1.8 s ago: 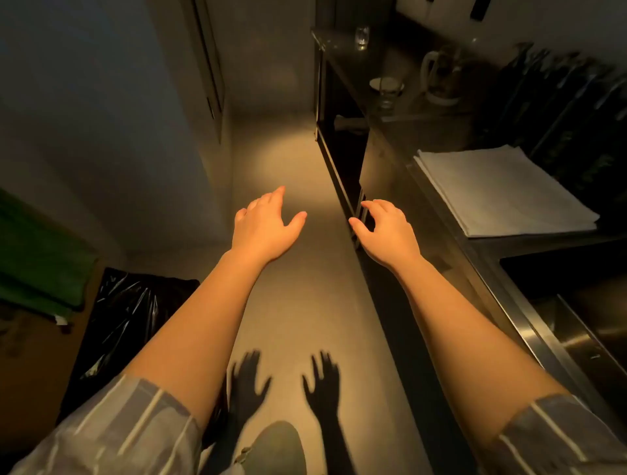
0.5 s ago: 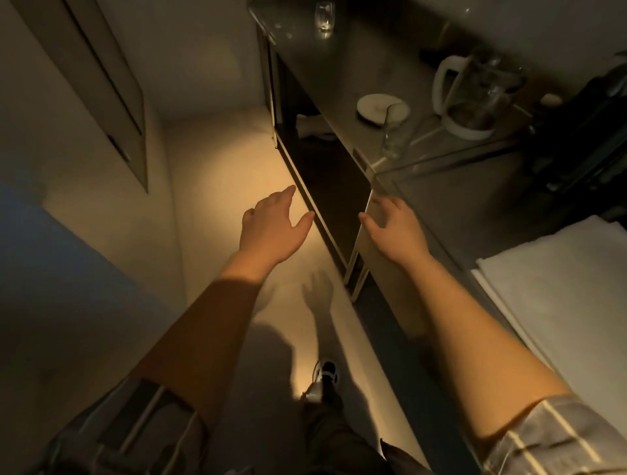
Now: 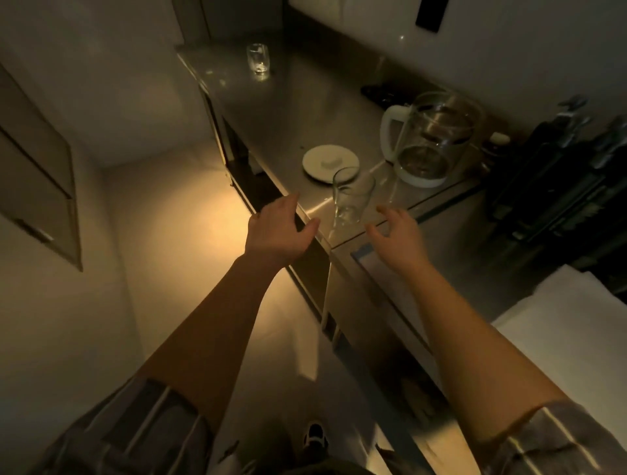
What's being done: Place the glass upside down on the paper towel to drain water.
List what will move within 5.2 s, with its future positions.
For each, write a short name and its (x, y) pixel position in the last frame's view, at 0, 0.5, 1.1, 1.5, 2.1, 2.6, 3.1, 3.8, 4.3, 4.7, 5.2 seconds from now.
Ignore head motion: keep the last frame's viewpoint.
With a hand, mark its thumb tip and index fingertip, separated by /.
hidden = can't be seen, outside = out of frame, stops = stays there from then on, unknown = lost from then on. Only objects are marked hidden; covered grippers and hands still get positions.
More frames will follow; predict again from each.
clear drinking glass: (351, 196) (351, 196) (351, 196) (351, 196) (351, 196) (351, 196) (350, 192) (408, 184) (490, 254) (602, 326) outside
left hand: (319, 216)/(299, 187) (357, 173)/(348, 142) (403, 170)/(407, 138) (415, 182)/(421, 148) (391, 166)/(392, 133) (355, 171)/(350, 139) (345, 212)/(352, 172) (394, 209)/(416, 167) (472, 289)/(518, 238) (551, 359)/(620, 279) (592, 397)/outside
right hand: (367, 223)/(377, 208) (390, 200)/(409, 191) (427, 206)/(456, 200) (430, 209)/(460, 203) (404, 195)/(431, 183) (362, 186)/(383, 169) (338, 200)/(367, 179) (385, 196)/(433, 181) (457, 242)/(542, 242) (582, 323)/outside outside

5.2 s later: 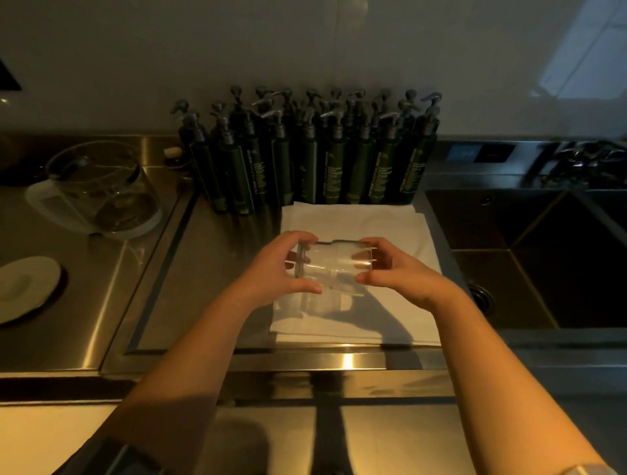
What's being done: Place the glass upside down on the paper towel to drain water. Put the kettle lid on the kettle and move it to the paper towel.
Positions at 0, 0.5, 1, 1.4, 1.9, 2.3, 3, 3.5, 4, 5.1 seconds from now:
clear drinking glass: (335, 264) (334, 259) (329, 270) (327, 275) (326, 281) (325, 281) (317, 287) stops
left hand: (323, 289)/(320, 240) (338, 276)/(343, 225) (341, 284)/(328, 247) (341, 289)/(326, 252) (331, 282)/(325, 257) (331, 281)/(322, 253) (258, 258)/(235, 230) (125, 280)/(91, 257) outside (5, 321)/outside
right hand: (355, 278)/(355, 244) (329, 288)/(339, 239) (321, 299)/(334, 266) (317, 302)/(331, 265) (319, 290)/(330, 255) (319, 289)/(330, 254) (272, 251)/(278, 229) (153, 279)/(156, 257) (33, 278)/(47, 258) outside/(16, 265)

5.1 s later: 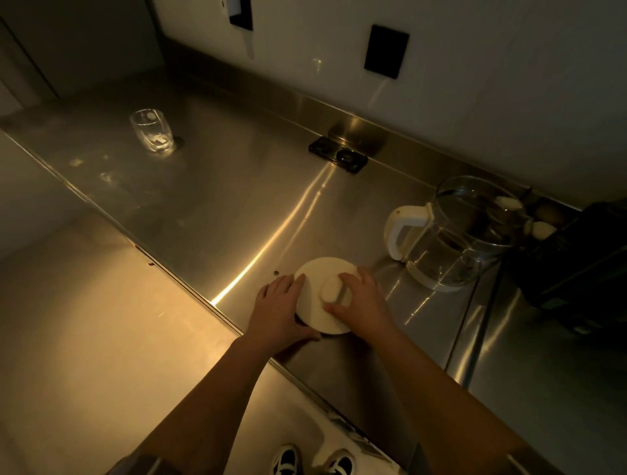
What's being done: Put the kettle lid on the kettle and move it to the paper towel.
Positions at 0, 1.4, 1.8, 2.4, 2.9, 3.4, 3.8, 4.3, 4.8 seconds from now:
glass kettle with white handle: (458, 235) (458, 235) (458, 235) (458, 235) (459, 251) (457, 258) (502, 287) (615, 407) outside
round white kettle lid: (329, 294) (466, 215) (457, 215) (452, 219) (584, 337) stops
left hand: (324, 331)/(302, 270) (477, 240)/(462, 179) (475, 236)/(456, 179) (473, 236)/(455, 181) (444, 250)/(414, 196) (439, 242)/(417, 222) (480, 271)/(457, 239) (600, 388)/(568, 339) outside
right hand: (324, 303)/(340, 269) (478, 204)/(515, 192) (475, 202)/(510, 189) (475, 205)/(508, 192) (464, 246)/(536, 217) (457, 249)/(520, 226) (506, 285)/(591, 262) outside outside

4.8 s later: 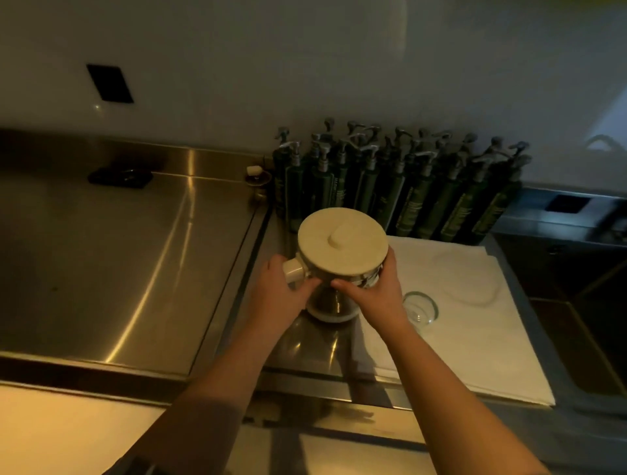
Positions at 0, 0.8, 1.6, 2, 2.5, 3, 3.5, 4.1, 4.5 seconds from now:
glass kettle with white handle: (338, 282) (345, 295) (341, 292) (357, 262) (395, 256) (408, 250) (412, 250) (408, 248) (421, 244)
round white kettle lid: (342, 240) (342, 240) (336, 245) (381, 225) (481, 263) (476, 327) (480, 338) (493, 336) (493, 336)
left hand: (319, 279)/(294, 261) (323, 292)/(295, 274) (320, 293)/(308, 281) (336, 271)/(327, 262) (372, 264)/(361, 256) (386, 258)/(374, 251) (389, 260)/(378, 255) (385, 256)/(376, 252) (395, 254)/(390, 239)
right hand: (331, 282)/(374, 238) (341, 290)/(396, 242) (348, 252)/(333, 237) (403, 230)/(388, 214) (501, 272)/(490, 253) (489, 330)/(477, 319) (484, 346)/(473, 328) (448, 273)/(460, 233) (402, 258)/(387, 224)

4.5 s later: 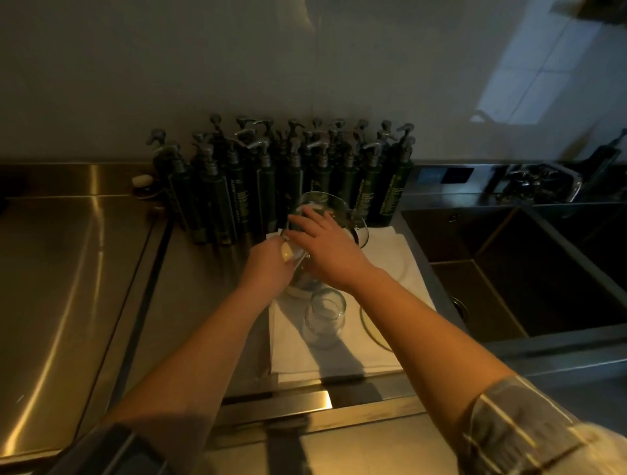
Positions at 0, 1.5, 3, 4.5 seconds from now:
glass kettle with white handle: (321, 240) (349, 224) (343, 226) (337, 242)
left hand: (299, 255)/(292, 239) (335, 235)/(324, 237) (327, 247)/(321, 226) (306, 252)/(287, 229)
right hand: (305, 258)/(284, 225) (360, 260)/(361, 238) (321, 258)/(324, 241) (336, 260)/(374, 233)

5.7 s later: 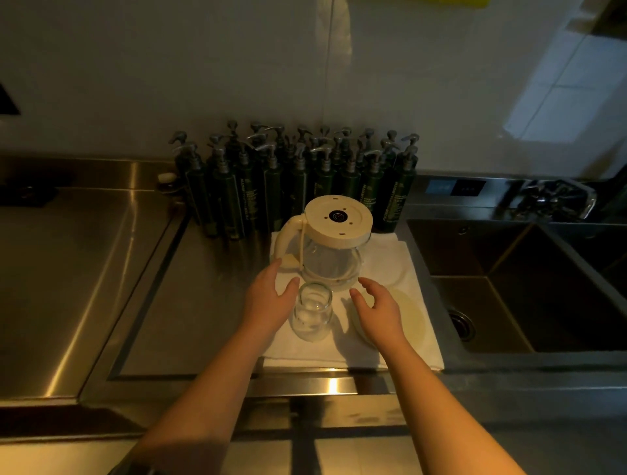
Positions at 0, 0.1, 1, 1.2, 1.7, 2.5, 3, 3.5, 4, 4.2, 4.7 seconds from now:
left hand: (298, 277)/(285, 258) (294, 281)/(281, 261) (301, 321)/(285, 290) (305, 323)/(288, 296) (317, 339)/(296, 310) (321, 333)/(299, 304) (322, 326)/(302, 298) (323, 317)/(304, 289) (314, 311)/(295, 285) (311, 311)/(292, 285) (310, 311)/(291, 287)
right hand: (354, 288)/(360, 274) (352, 289)/(358, 275) (362, 328)/(370, 311) (366, 329)/(373, 313) (384, 341)/(386, 322) (382, 335)/(384, 319) (381, 329)/(381, 316) (380, 324)/(379, 312) (371, 320)/(372, 308) (368, 319)/(369, 307) (363, 320)/(365, 308)

